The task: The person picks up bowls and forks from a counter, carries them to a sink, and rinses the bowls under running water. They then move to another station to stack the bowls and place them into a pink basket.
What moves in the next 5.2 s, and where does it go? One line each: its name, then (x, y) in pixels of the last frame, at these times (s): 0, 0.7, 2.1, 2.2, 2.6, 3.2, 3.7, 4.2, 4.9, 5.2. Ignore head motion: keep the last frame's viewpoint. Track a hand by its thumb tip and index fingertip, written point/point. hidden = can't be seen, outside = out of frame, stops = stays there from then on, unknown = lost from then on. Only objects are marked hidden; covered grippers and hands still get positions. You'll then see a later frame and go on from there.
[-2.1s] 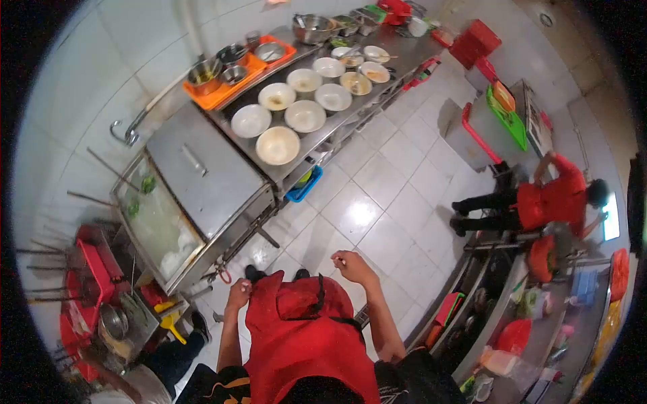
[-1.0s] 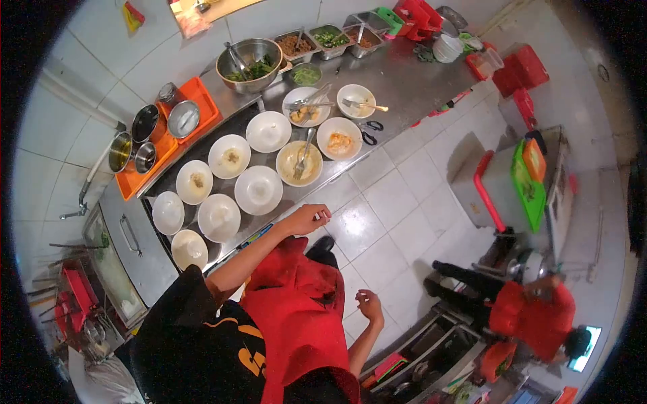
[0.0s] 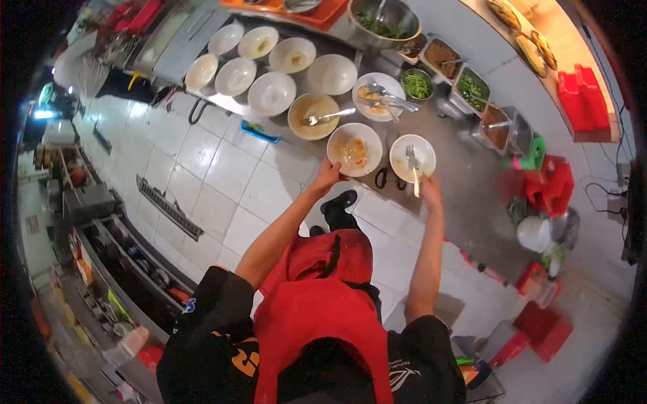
white bowl with orange sauce residue: (354, 149) (287, 231) (338, 205) (351, 197) (347, 206) (341, 206) (352, 220) (353, 220) (353, 222) (349, 223)
white bowl with green specks: (412, 158) (338, 227) (382, 225) (382, 234) (374, 225) (352, 222) (353, 223) (355, 222) (354, 225) (349, 225)
metal fork: (413, 169) (340, 244) (378, 236) (378, 241) (373, 232) (354, 228) (351, 231) (349, 231) (343, 240) (342, 234)
white bowl with pale residue: hidden hidden (357, 182) (357, 182) (357, 182) (357, 182) (357, 182) (357, 182) (398, 176) (388, 206)
metal spoon: hidden hidden (375, 177) (375, 177) (375, 177) (375, 177) (375, 177) (395, 188) (429, 198) (408, 205)
left hand: (341, 163)/(346, 159) (279, 245)/(275, 234) (326, 215)/(323, 206) (336, 207)/(333, 199) (337, 214)/(334, 205) (332, 218)/(335, 212) (327, 221)/(339, 217) (331, 221)/(343, 219) (328, 222)/(341, 220) (320, 225)/(337, 221)
right hand: (421, 173)/(414, 173) (350, 243)/(348, 241) (386, 240)/(385, 238) (386, 247)/(385, 247) (382, 238)/(380, 238) (366, 232)/(365, 229) (383, 216)/(384, 215) (398, 192)/(399, 193) (408, 192)/(407, 191) (401, 219)/(403, 222)

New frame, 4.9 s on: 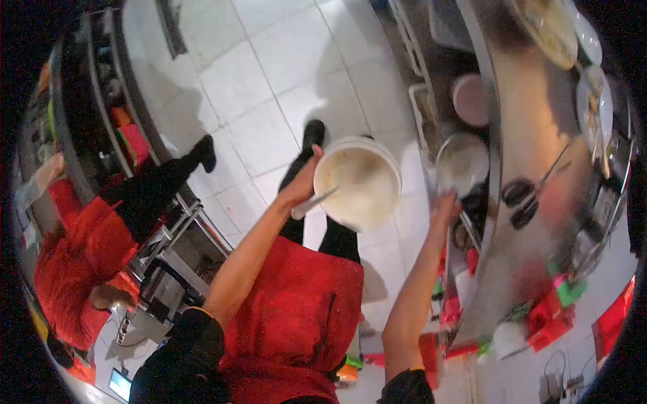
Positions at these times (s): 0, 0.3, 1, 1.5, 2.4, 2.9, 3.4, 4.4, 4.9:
metal fork: (318, 199) (323, 200) (89, 19) hidden hidden hidden hidden hidden hidden
white bowl with pale residue: (462, 165) (425, 196) outside outside hidden hidden hidden hidden hidden
metal spoon: (468, 224) (445, 212) hidden hidden hidden hidden hidden hidden hidden
left hand: (317, 148)/(342, 158) (295, 147)/(335, 157) unknown
right hand: (449, 190)/(448, 188) (418, 219)/(417, 224) (408, 37)/(415, 50) outside unknown

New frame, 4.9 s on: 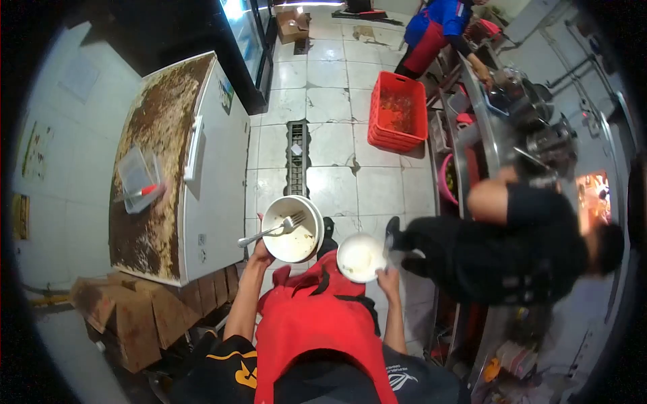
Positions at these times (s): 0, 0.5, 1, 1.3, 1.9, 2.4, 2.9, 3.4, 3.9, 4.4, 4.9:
white bowl with orange sauce residue: (295, 227) (297, 90) (335, 1) outside outside outside outside outside (481, 4) (505, 19) (512, 27)
white bowl with green specks: (290, 229) (293, 88) outside outside outside outside outside outside (481, 3) (505, 18) (512, 27)
metal fork: (272, 230) (279, 91) outside outside outside outside outside outside (480, 2) (504, 17) (511, 25)
white bowl with pale residue: (362, 258) (344, 58) (366, 34) outside outside outside outside (467, 5) (492, 13) (517, 32) (516, 40)
metal spoon: (388, 249) (366, 58) (384, 36) (382, 0) outside outside outside (471, 7) (495, 16) (520, 35) (520, 44)
left hand: (258, 217)/(286, 214) (270, 81)/(290, 85) outside outside outside outside outside outside (480, 0)/(481, 4) (505, 15)/(505, 19) (511, 23)/(511, 27)
right hand: (378, 270)/(381, 272) (356, 69)/(358, 75) (376, 39)/(375, 42) (377, 1)/(379, 5) outside outside outside (466, 3)/(465, 4) (492, 13)/(491, 14) (518, 33)/(517, 34) (519, 43)/(519, 44)

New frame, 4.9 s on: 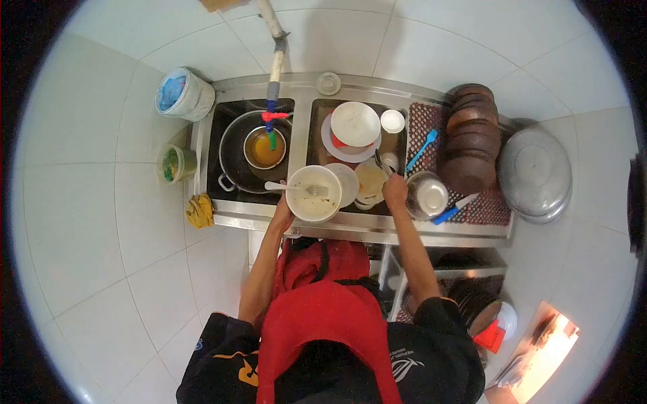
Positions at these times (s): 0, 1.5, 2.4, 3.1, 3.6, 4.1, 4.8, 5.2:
white bowl with orange sauce residue: (315, 194) (368, 184) hidden hidden hidden hidden hidden hidden
white bowl with green specks: (313, 193) (368, 182) (385, 192) (371, 186) (369, 191) stops
metal fork: (296, 188) (378, 178) (407, 223) (405, 227) (361, 207) (274, 268) hidden hidden
white bowl with pale residue: (370, 182) (381, 201) hidden hidden hidden hidden hidden hidden
metal spoon: (382, 165) (391, 174) (413, 229) (412, 232) (363, 204) (271, 266) hidden hidden
left hand: (283, 181)/(304, 181) (357, 156)/(356, 165) (389, 197)/(389, 170) (390, 196)/(384, 178) (329, 215)/(327, 206) (276, 320)/(275, 318) (316, 373)/(317, 370) (278, 350)/(278, 346)
right hand: (389, 181)/(391, 181) (383, 183)/(391, 184) (404, 240)/(407, 247) (404, 246)/(408, 252) (365, 221)/(375, 223) (275, 272)/(287, 264) (246, 338)/(250, 336) (295, 295)/(299, 291)

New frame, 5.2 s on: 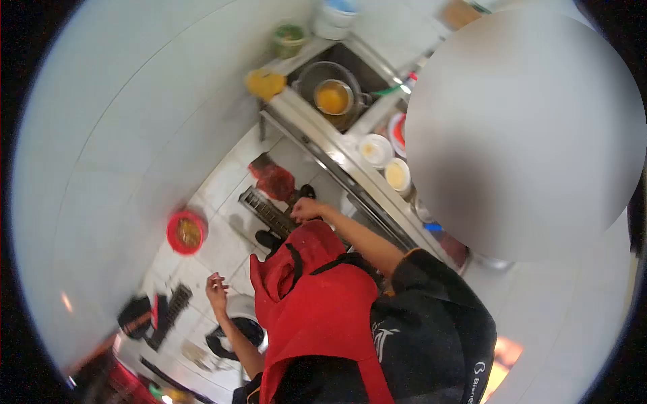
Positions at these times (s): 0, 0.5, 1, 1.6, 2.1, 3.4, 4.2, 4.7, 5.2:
small white ramekin: (428, 150) (428, 150) (428, 150) (430, 148) (440, 150) (330, 111) (347, 103) (346, 115) (350, 99)
stack of small pale sauce cups: (412, 169) (412, 169) (413, 169) (414, 168) (412, 186) (333, 122) (327, 119) stops
left hand: (217, 276)/(218, 273) (289, 134)/(286, 130) (429, 156)/(429, 153) (426, 156)/(424, 154) (436, 152)/(432, 151) (333, 119)/(334, 113) (348, 95)/(345, 105) (342, 104)/(346, 114) (356, 100)/(349, 94)
right hand: (292, 216)/(294, 217) (410, 167)/(420, 164) (407, 165)/(413, 166) (411, 162)/(420, 162) (423, 180)/(414, 180) (339, 107)/(331, 115) (414, 80)/(415, 84) (409, 70)/(411, 82) (290, 31)/(291, 26)

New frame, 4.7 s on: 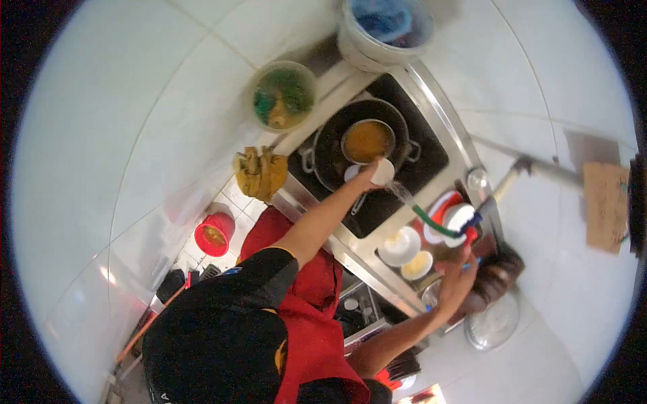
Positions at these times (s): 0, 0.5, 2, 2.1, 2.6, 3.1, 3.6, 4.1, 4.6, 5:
small white ramekin: (382, 172) (388, 173) (357, 171) (349, 184) (361, 174) (372, 189) (370, 159) (384, 174) (389, 274) (352, 356)
green scouring pad: (290, 89) (282, 82) (379, 176) (371, 167) (376, 189) (380, 208) (377, 234) (384, 225) (350, 303) (321, 320)
left hand: (380, 157)/(384, 164) (395, 179)/(389, 157) (374, 154)/(369, 159) (373, 171)/(367, 162) (361, 172)/(361, 166) (379, 188)/(391, 189) (370, 166)/(374, 157) (384, 186)/(396, 175) (390, 283)/(404, 282) (360, 355)/(364, 354)
right hand: (465, 248)/(461, 252) (278, 106)/(280, 88) (376, 184)/(387, 167) (369, 179)/(376, 162) (357, 183)/(365, 188) (375, 211)/(393, 212) (379, 234)/(384, 236) (386, 228)/(381, 232) (356, 300)/(350, 298) (328, 323)/(324, 316)

